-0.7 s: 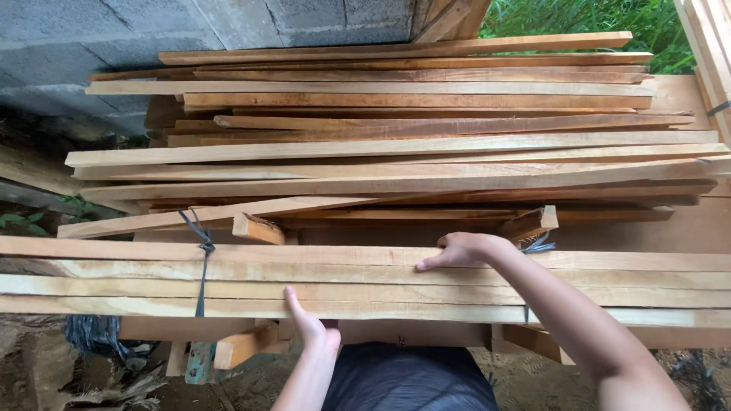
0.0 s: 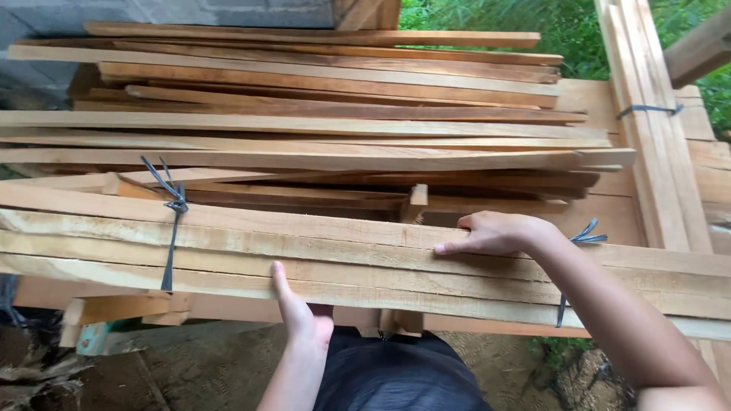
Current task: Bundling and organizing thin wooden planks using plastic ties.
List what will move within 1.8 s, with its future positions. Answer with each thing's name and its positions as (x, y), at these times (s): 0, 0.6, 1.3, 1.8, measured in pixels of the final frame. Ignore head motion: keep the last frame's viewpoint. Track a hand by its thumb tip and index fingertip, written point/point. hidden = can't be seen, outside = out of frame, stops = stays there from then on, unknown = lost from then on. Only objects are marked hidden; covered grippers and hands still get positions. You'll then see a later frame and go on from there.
tied bundle of pale wooden planks: (368, 265) (439, 266) (592, 259) outside
left hand: (273, 266)/(293, 260) (348, 259)/(347, 256) (541, 226)/(508, 237) outside/(666, 230)
right hand: (438, 251)/(468, 244) (509, 259)/(526, 251) (679, 271)/(674, 277) outside

